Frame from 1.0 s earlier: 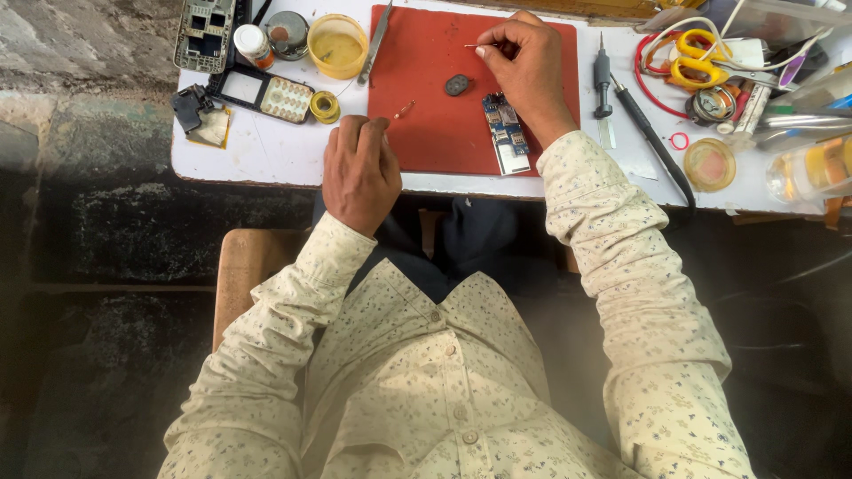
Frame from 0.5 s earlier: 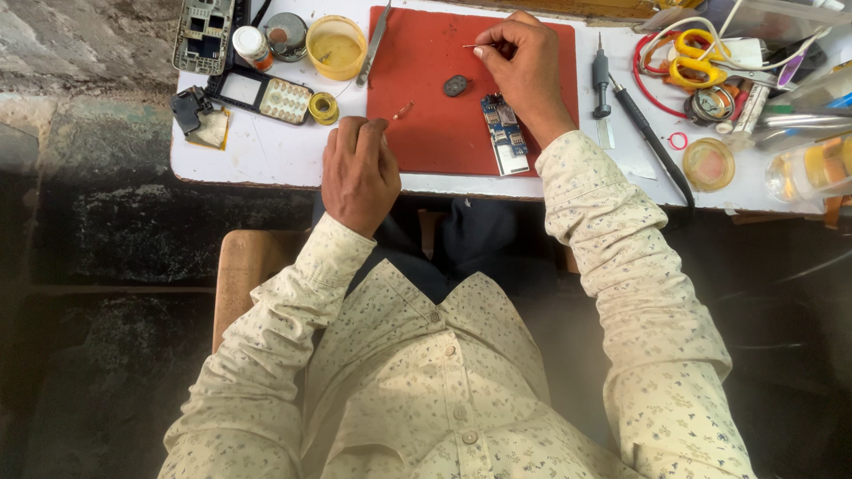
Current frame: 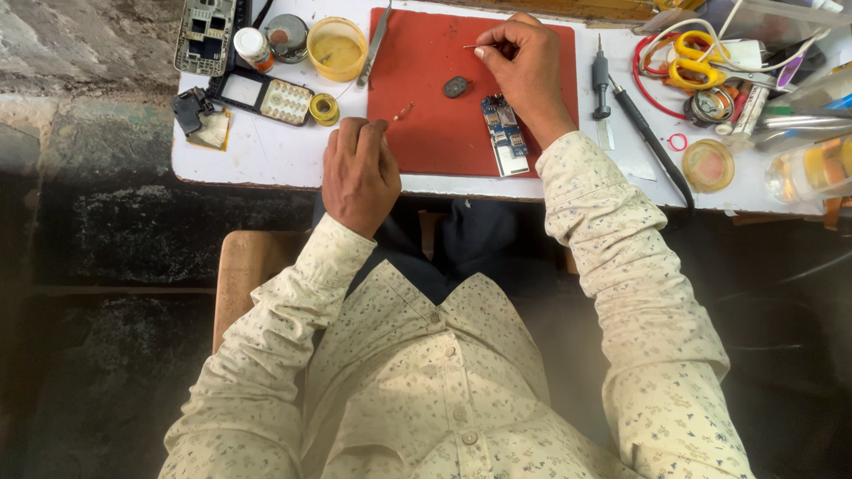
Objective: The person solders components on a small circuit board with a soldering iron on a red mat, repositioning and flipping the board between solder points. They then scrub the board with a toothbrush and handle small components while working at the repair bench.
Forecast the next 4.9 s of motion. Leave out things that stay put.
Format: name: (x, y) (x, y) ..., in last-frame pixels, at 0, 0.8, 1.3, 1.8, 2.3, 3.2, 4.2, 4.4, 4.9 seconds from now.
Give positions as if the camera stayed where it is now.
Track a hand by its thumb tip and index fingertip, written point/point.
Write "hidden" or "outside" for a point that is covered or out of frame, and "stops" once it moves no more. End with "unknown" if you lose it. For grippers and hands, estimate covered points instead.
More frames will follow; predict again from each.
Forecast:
small thin metal pin: (471, 47) (471, 52) (473, 47) (476, 48) (525, 82) (532, 153) stops
left hand: (380, 142)/(383, 124) (380, 141)/(382, 123) (379, 138)/(381, 120) (379, 137)/(382, 119) (381, 136)/(383, 120) (503, 171)/(510, 136) stops
right hand: (477, 47)/(480, 43) (478, 51)/(481, 49) (482, 46)/(482, 51) (486, 45)/(485, 42) (541, 93)/(540, 79) (540, 154)/(540, 144) (541, 156)/(543, 147) stops

